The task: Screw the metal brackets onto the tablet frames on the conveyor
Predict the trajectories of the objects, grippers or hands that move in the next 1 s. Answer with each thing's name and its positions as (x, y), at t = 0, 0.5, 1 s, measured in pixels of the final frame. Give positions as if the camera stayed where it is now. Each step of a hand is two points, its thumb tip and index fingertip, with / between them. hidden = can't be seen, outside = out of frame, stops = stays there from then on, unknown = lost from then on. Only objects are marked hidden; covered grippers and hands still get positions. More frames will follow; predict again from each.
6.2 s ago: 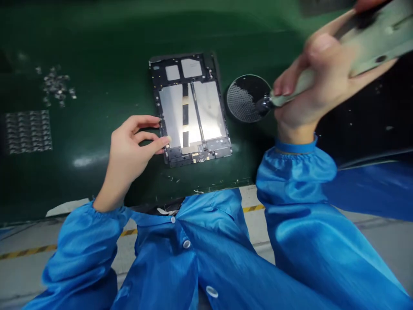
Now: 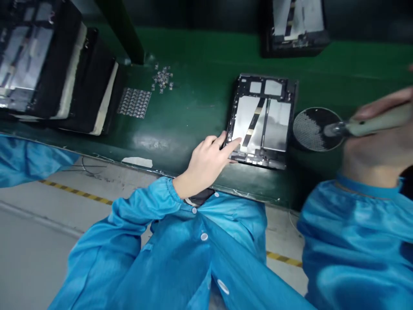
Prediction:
black tablet frame with silver panels: (262, 121) (243, 32) outside
left hand: (231, 160)/(238, 139) (189, 57)/(189, 44) unknown

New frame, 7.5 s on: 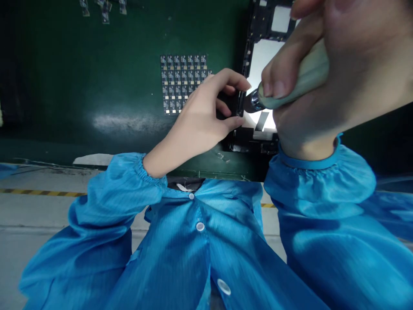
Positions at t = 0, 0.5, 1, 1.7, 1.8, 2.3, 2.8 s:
black tablet frame with silver panels: (271, 73) (268, 70) (273, 96) (280, 78) (281, 77) (282, 81) (271, 78)
left hand: (235, 121)/(246, 96) (237, 121)/(247, 97) (240, 118)/(238, 98) (236, 118)/(236, 96) (236, 117)/(235, 96) (243, 110)/(241, 98) (241, 114)/(246, 106)

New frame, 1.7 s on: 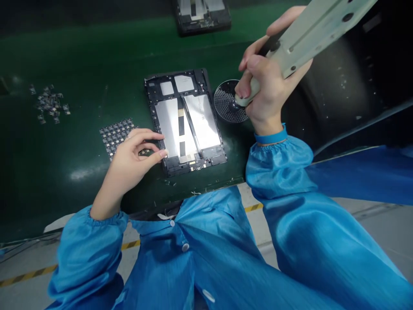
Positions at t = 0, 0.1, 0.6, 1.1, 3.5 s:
pale green electric screwdriver: (307, 41) (306, 42) (285, 43) (138, 156) (313, 48)
black tablet frame with silver panels: (185, 121) (185, 120) (185, 123) (172, 127) outside
left hand: (168, 154)/(164, 139) (168, 153)/(164, 139) (169, 148)/(167, 139) (172, 149)/(168, 146) outside
right hand: (247, 58)/(265, 36) (247, 58)/(265, 37) (238, 56)/(271, 19) (108, 144)/(117, 150) (259, 52)/(272, 36)

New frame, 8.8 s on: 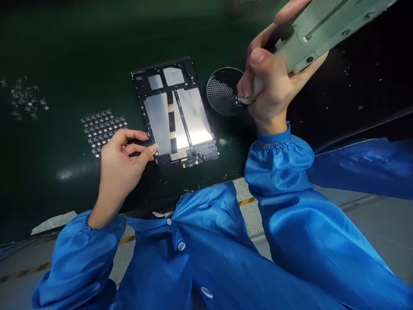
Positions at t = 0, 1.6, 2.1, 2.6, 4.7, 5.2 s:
pale green electric screwdriver: (313, 39) hidden (138, 117) (126, 81) hidden (145, 138)
black tablet frame with silver panels: (176, 116) (100, 156) (106, 154) (108, 166) (125, 148) (127, 147)
left hand: (158, 147)/(145, 141) (162, 151)/(152, 141) (165, 150)/(152, 136) (160, 149)/(150, 141) (160, 145)/(171, 133) (161, 142)/(169, 135)

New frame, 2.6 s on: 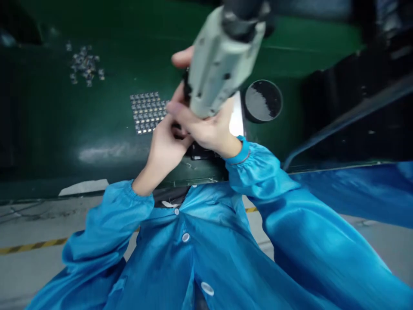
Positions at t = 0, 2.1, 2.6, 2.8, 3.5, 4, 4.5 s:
pale green electric screwdriver: (221, 62) hidden (221, 113) (229, 109) (403, 20) (378, 53) (391, 51)
black tablet frame with silver panels: (216, 121) (190, 121) (191, 121) (197, 118) (229, 103) (246, 34) outside
left hand: (192, 137)/(188, 127) (193, 133)/(206, 124) (194, 130)/(203, 126) unknown

